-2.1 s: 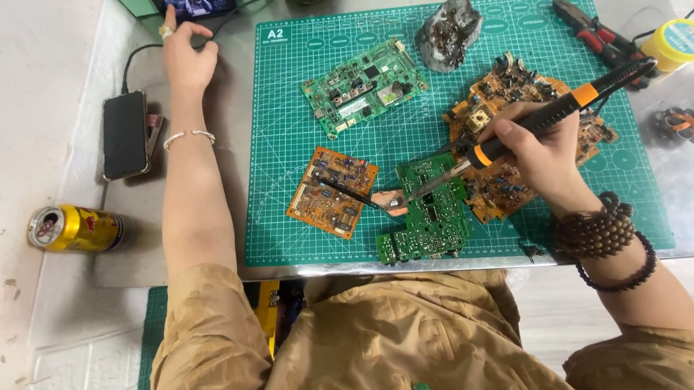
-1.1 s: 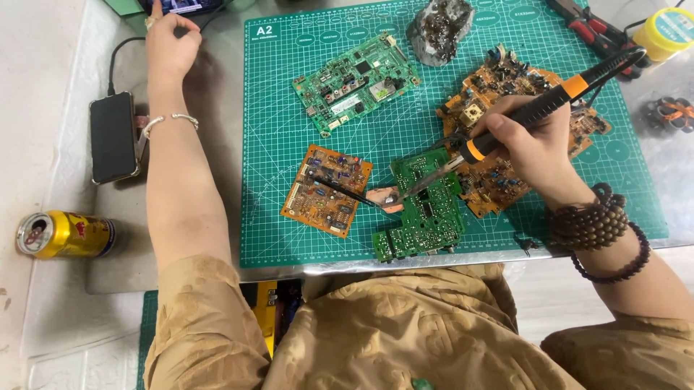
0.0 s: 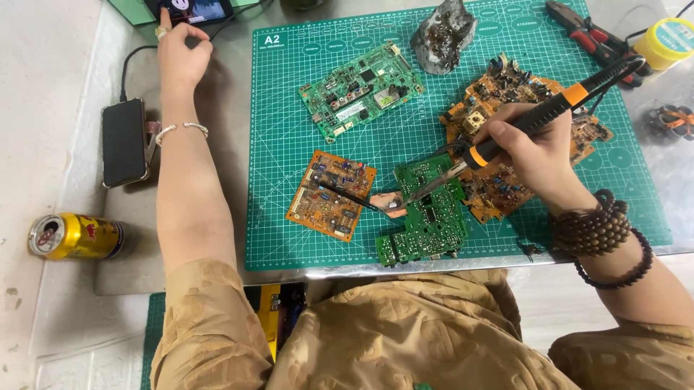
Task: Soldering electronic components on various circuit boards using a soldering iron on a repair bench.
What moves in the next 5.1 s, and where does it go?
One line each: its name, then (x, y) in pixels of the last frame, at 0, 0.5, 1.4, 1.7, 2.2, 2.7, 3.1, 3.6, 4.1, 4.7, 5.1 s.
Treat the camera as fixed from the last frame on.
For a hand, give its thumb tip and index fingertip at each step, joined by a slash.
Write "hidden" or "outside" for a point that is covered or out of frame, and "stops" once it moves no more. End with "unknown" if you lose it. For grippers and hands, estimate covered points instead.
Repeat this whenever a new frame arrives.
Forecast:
black and orange soldering iron: (525, 125) (529, 120) (545, 116) (551, 114) (554, 106) (549, 107) (548, 107) (547, 106) (568, 92) (582, 80) (579, 81)
black tweezers: (349, 195) (349, 195) (358, 202) (355, 197) (352, 192) (358, 179) (364, 178) (382, 151) (374, 170) (381, 169) (390, 165)
left hand: (202, 46)/(208, 41) (208, 67)/(214, 52) (366, 202)/(361, 189) (364, 208)/(359, 202) (362, 202)/(360, 200) (378, 186)/(385, 181) (377, 186)/(385, 181) (384, 156)/(383, 157) (378, 178)/(383, 179) (392, 178)/(384, 179) (403, 180)/(394, 177)
right hand: (487, 120)/(480, 137) (493, 116)/(485, 134) (515, 106)/(504, 128) (516, 104)/(505, 126) (523, 96)/(508, 117) (517, 99)/(504, 120) (515, 96)/(499, 123) (514, 96)/(504, 121) (537, 86)/(523, 112) (560, 71)/(548, 102) (555, 68)/(536, 98)

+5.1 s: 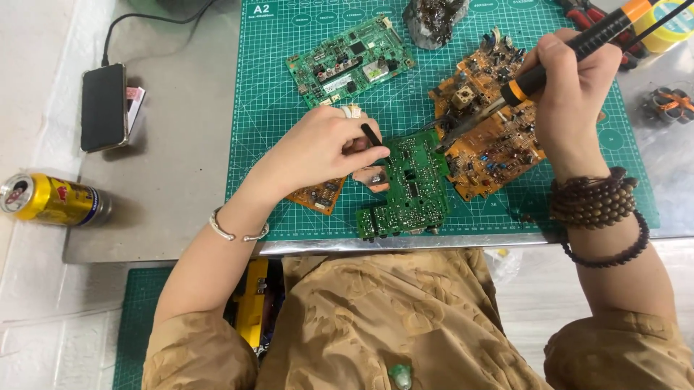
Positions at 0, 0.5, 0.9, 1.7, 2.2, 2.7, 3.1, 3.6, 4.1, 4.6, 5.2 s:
black and orange soldering iron: (569, 54) (568, 55) (558, 61) (547, 66) stops
left hand: (386, 153)/(378, 152) (387, 152)/(359, 169) (383, 141)/(351, 159) (391, 146)/(387, 144) stops
right hand: (546, 40)/(525, 73) (543, 42)/(517, 78) (534, 43)/(510, 74) (523, 50)/(501, 84) (521, 53)/(499, 85) (519, 53)/(498, 85) (519, 53)/(498, 84) stops

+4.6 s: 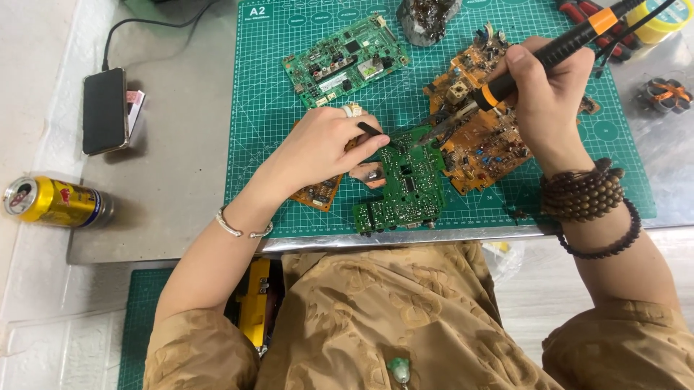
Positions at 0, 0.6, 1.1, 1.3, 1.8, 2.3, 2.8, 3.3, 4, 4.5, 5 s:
black tweezers: (372, 131) (371, 130) (372, 130) (372, 130) (372, 130) (371, 130) (371, 130) (372, 136) (387, 164) stops
left hand: (385, 140)/(381, 141) (385, 140)/(379, 141) (384, 140)/(379, 143) (384, 141)/(377, 145) (384, 140)/(380, 140) (385, 140)/(380, 140) (384, 139)/(378, 141) (386, 144)/(382, 140) (400, 161)/(379, 158) (399, 159)/(380, 157) (398, 160)/(387, 156)

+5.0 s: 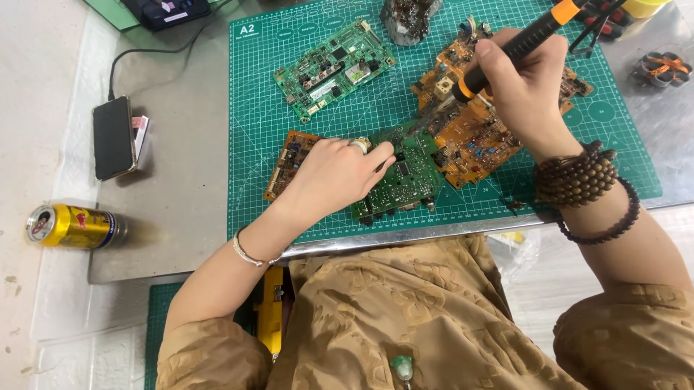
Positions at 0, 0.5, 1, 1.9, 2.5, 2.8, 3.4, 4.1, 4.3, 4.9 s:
black and orange soldering iron: (512, 52) (513, 53) (509, 56) (510, 63) (509, 63) (509, 63) (507, 63) (503, 68) stops
right hand: (481, 43)/(467, 72) (483, 43)/(469, 66) (479, 44)/(468, 67) (479, 52)/(468, 74) (478, 53)/(468, 74) (478, 52)/(467, 75) (473, 55)/(474, 84) (469, 59)/(461, 79) stops

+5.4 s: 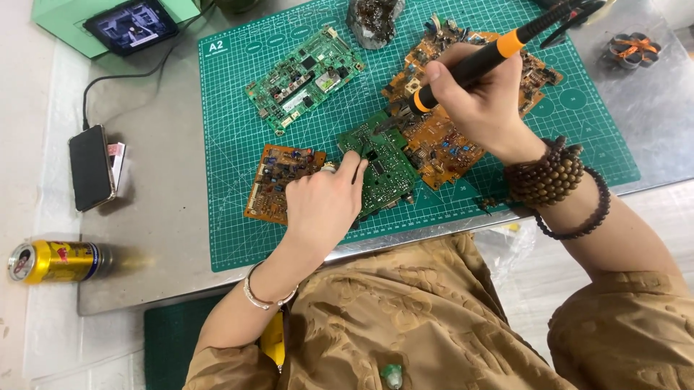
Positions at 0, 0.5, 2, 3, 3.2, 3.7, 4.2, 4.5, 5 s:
black and orange soldering iron: (463, 73) (465, 70) (497, 51) (513, 41) (510, 43) (498, 49) (489, 54) stops
black tweezers: (356, 173) (350, 171) (368, 181) (318, 200) (329, 187) (333, 185) (341, 168) (342, 163) (355, 170)
dark green L-shaped circuit board: (376, 166) (376, 165) (376, 166) (358, 174) (361, 174) (363, 174) (364, 173) (365, 172) (366, 168)
left hand: (362, 165)/(351, 162) (358, 161)/(348, 162) (370, 167)/(365, 158) (328, 190)/(337, 166) (333, 183)/(342, 162) (344, 171)/(354, 156) (349, 168)/(347, 156) (349, 167)/(343, 157) (355, 174)/(347, 166)
right hand: (428, 67)/(426, 84) (431, 65)/(427, 81) (465, 37)/(461, 59) (483, 23)/(469, 42) (478, 28)/(465, 47) (465, 38)/(455, 55) (455, 43)/(445, 60) stops

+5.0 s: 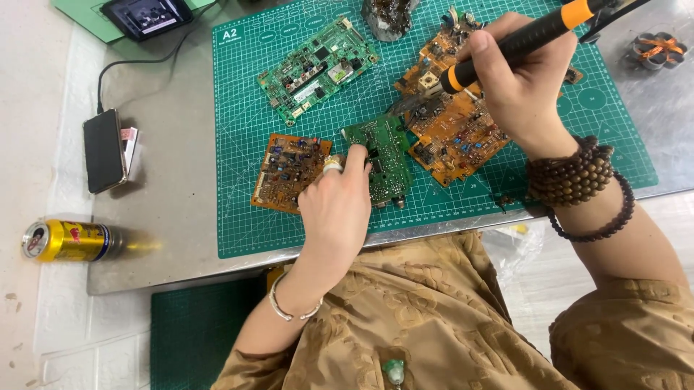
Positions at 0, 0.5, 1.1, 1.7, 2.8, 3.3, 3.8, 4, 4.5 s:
black and orange soldering iron: (511, 48) (512, 44) (513, 46) (512, 44) (498, 52) (499, 52) (489, 57) (485, 59) (482, 60)
black tweezers: (367, 164) (354, 170) (351, 172) (353, 170) (369, 158) stops
left hand: (366, 167)/(358, 159) (360, 167)/(358, 152) (363, 163)/(364, 142) (364, 159)/(364, 139) (363, 162)/(371, 138) stops
right hand: (476, 35)/(465, 54) (477, 32)/(469, 53) (477, 33)/(471, 52) (475, 34)/(470, 51) (463, 42)/(454, 60) (463, 40)/(457, 58) (453, 49)/(446, 65) (449, 51)/(444, 70) (446, 52)/(443, 69)

